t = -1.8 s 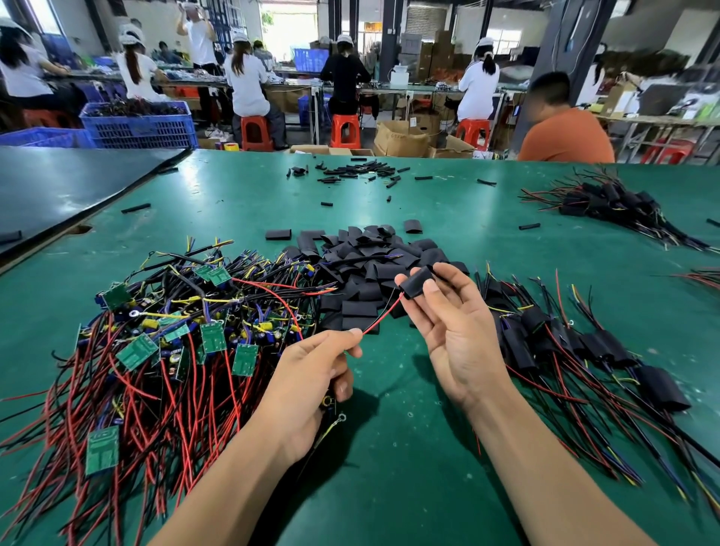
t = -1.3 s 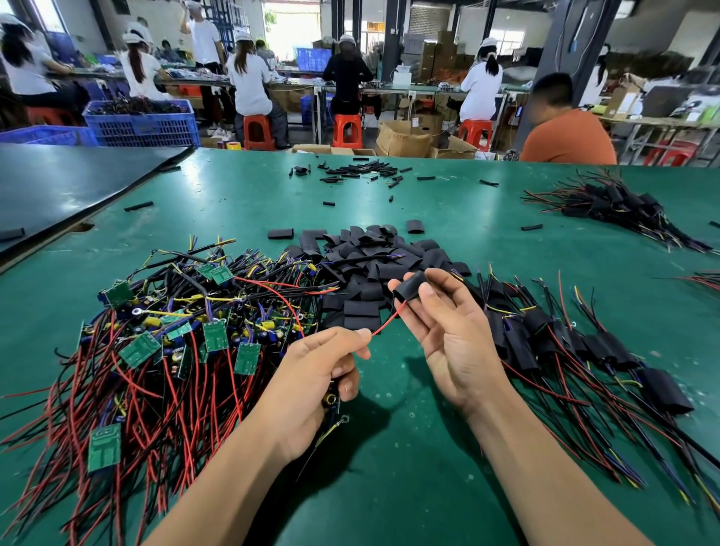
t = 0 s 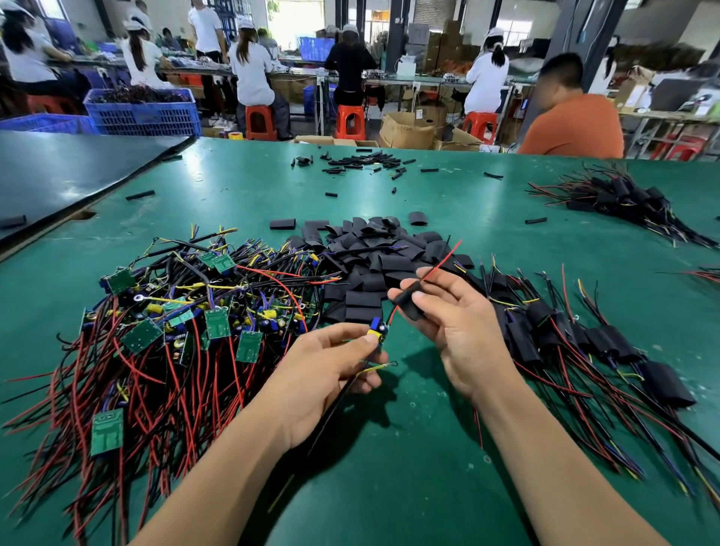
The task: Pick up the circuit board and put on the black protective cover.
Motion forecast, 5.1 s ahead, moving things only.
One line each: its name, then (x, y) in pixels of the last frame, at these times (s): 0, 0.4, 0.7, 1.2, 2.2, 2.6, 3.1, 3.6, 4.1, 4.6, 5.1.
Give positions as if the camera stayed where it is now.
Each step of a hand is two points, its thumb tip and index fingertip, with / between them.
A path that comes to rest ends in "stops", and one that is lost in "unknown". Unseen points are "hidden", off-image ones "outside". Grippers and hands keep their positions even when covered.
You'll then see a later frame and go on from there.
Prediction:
green circuit board with wires: (375, 334) (368, 323) (373, 325) (367, 320) (366, 315) (368, 314) (369, 318) stops
black protective sleeve: (411, 301) (387, 310) (396, 312) (386, 307) (385, 304) (388, 300) (386, 306) (386, 313) (384, 300) (380, 296) (383, 306)
left hand: (373, 340)/(377, 339) (366, 331)/(372, 332) (369, 331)/(368, 343) (369, 328)/(373, 329) (362, 326)/(362, 330) (364, 328)/(366, 330) (365, 331)/(367, 331) (361, 324)/(367, 338) (361, 318)/(376, 343) stops
right hand: (412, 298)/(415, 277) (392, 304)/(385, 287) (388, 307)/(376, 289) (394, 299)/(378, 292) (394, 292)/(387, 321) (393, 288)/(386, 315) (392, 292)/(383, 326) (391, 300)/(390, 335) (381, 301)/(386, 309) (378, 312)/(390, 285) (388, 304)/(392, 300)

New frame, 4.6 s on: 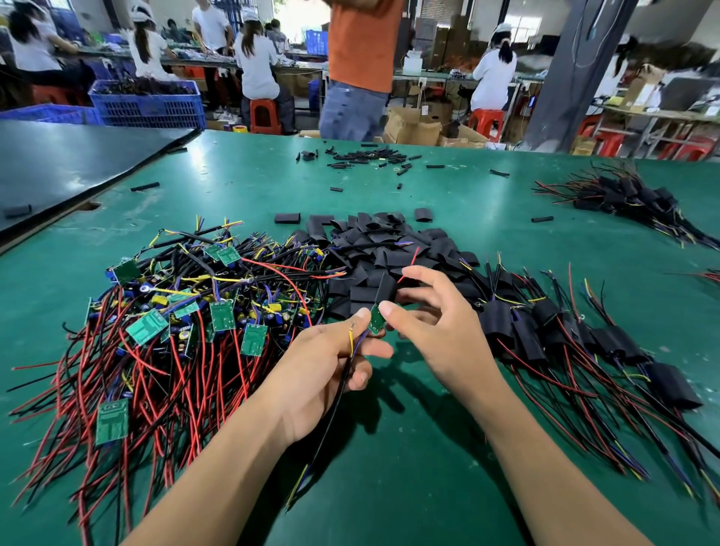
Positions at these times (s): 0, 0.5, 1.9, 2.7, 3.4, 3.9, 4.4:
green circuit board with wires: (377, 320) (374, 318) (368, 315) (376, 313) (367, 310) (371, 304) (362, 308)
black protective sleeve: (386, 292) (388, 301) (379, 304) (386, 302) (370, 304) (374, 299) (365, 302)
left hand: (368, 311)/(383, 336) (364, 307)/(378, 335) (374, 322)/(364, 329) (367, 321)/(362, 333) (359, 317)/(363, 338) (361, 314)/(371, 326) (358, 317)/(365, 320)
right hand: (384, 307)/(396, 281) (394, 300)/(397, 295) (384, 302)/(377, 285) (388, 305)/(378, 282) (376, 311)/(361, 288) (377, 308)/(365, 286) (373, 307)/(360, 290)

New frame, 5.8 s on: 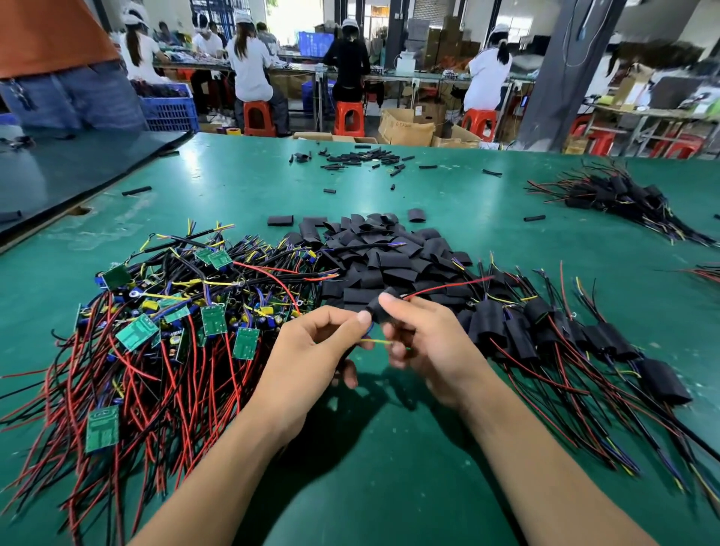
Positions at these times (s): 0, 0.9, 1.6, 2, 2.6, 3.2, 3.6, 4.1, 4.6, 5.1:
green circuit board with wires: (379, 312) (384, 313) (391, 333) (377, 318) (502, 254) hidden hidden hidden hidden hidden
black protective sleeve: (381, 308) (386, 308) (393, 329) (381, 314) (503, 254) (493, 294) (488, 318) stops
green circuit board with wires: (219, 259) (219, 259) (219, 259) (219, 259) (219, 259) (219, 259) (219, 259) (219, 259) (353, 307) (355, 317)
left hand: (369, 319)/(371, 333) (373, 326)/(375, 313) (378, 343)/(386, 320) (365, 324)/(371, 334) (319, 285)/(361, 313) (349, 314)/(365, 338) (360, 356)/(338, 372) (334, 331)/(314, 359) (345, 307)/(339, 301) (350, 304)/(361, 318)
right hand: (378, 295)/(387, 314) (380, 305)/(390, 323) (385, 305)/(399, 336) (376, 288)/(376, 330) (502, 260)/(487, 253) (510, 290)/(488, 280) (347, 318)/(341, 321) (301, 291)/(300, 299) (381, 411)/(385, 420) (383, 331)/(376, 317)

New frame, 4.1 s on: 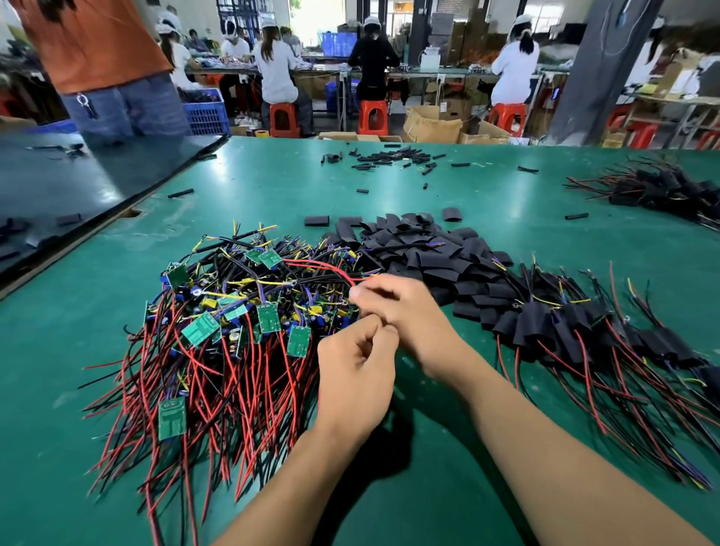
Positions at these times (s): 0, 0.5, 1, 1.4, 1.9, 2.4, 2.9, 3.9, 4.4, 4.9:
green circuit board with wires: (270, 259) (403, 307) (404, 318) (428, 337) (418, 334) (402, 323) (425, 326) (415, 324) (399, 307) (447, 308)
black protective sleeve: hidden hidden hidden hidden hidden (430, 334) (451, 344) (444, 355) (449, 351) (485, 334)
left hand: (386, 331)/(367, 358) (394, 308)/(386, 301) (402, 305)/(411, 319) (434, 333)/(431, 320) (432, 343)/(443, 306) (408, 337)/(414, 312) (426, 360)/(446, 309) (413, 308)/(403, 316) (389, 295)/(383, 314) (432, 344)/(429, 322)
right hand: (350, 291)/(349, 299) (436, 412)/(440, 421) (429, 332)/(421, 317) (419, 346)/(410, 327) (421, 344)/(409, 318) (413, 339)/(424, 333) (431, 303)/(422, 308) (419, 324)/(398, 317) (423, 334)/(405, 290) (466, 285)/(447, 289)

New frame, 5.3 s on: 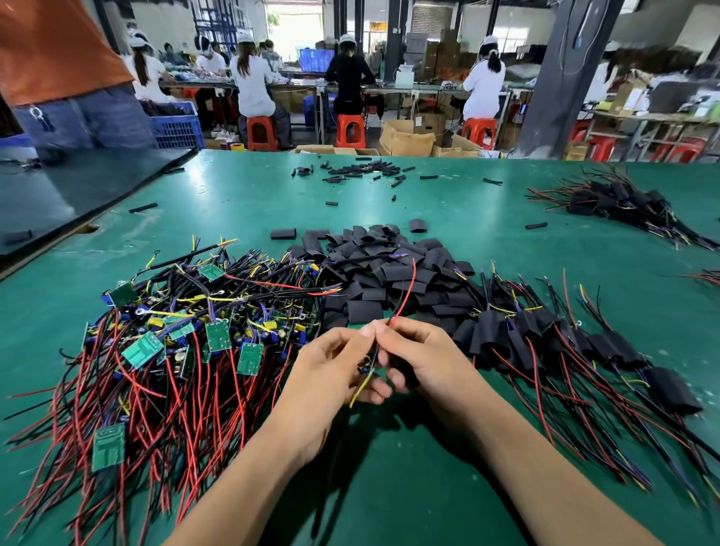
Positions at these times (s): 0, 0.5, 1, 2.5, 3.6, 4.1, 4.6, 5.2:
green circuit board with wires: (367, 355) (362, 370) (358, 365) hidden hidden (378, 353) (380, 343) (369, 337)
black protective sleeve: (406, 371) (425, 346) (425, 340) (442, 315) (408, 325) (427, 315) (401, 324) (394, 319)
left hand: (372, 332)/(381, 348) (362, 359)/(381, 351) (362, 343)/(377, 350) (367, 358)/(360, 382) (383, 341)/(391, 364) (380, 357)/(380, 348) (371, 340)/(382, 337) (364, 332)/(370, 340)
right hand: (373, 323)/(367, 339) (409, 296)/(394, 309) (414, 298)/(407, 299) (463, 280)/(448, 285) (415, 296)/(410, 288) (424, 296)/(411, 290) (397, 306)/(384, 302) (401, 289)/(371, 317)

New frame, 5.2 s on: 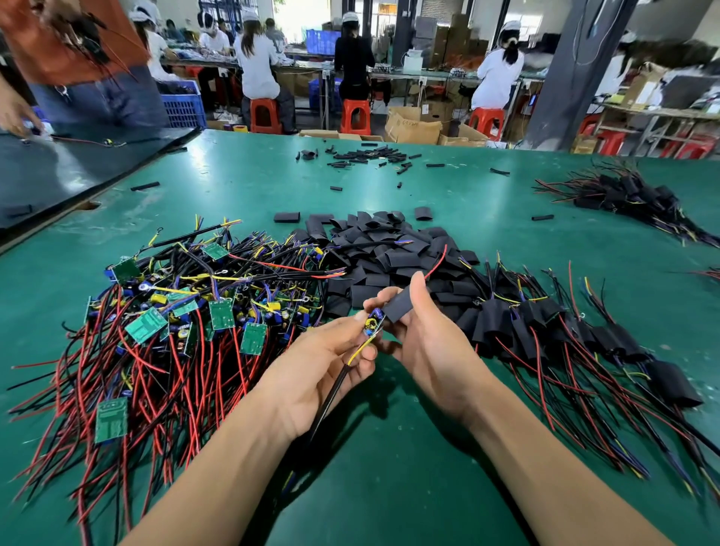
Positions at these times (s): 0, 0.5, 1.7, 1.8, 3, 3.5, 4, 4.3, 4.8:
green circuit board with wires: (375, 322) (384, 318) (385, 325) (387, 324) (381, 324) (416, 290) (391, 288) (373, 306) (367, 308)
black protective sleeve: (401, 304) (412, 302) (399, 309) (400, 308) (385, 320) (419, 289) (393, 287) (375, 306) (370, 308)
left hand: (370, 317)/(376, 325) (384, 332)/(386, 322) (378, 338)/(372, 322) (374, 337)/(371, 321) (373, 339)/(375, 323) (340, 292)/(367, 306) (361, 297)/(375, 308) (358, 303)/(355, 314) (356, 306)/(353, 311)
right hand: (410, 274)/(377, 302) (401, 285)/(383, 306) (408, 286)/(382, 297) (409, 286)/(387, 291) (394, 297)/(377, 306) (423, 283)/(427, 292) (389, 305)/(395, 303) (375, 318)/(376, 309) (370, 316)/(372, 315)

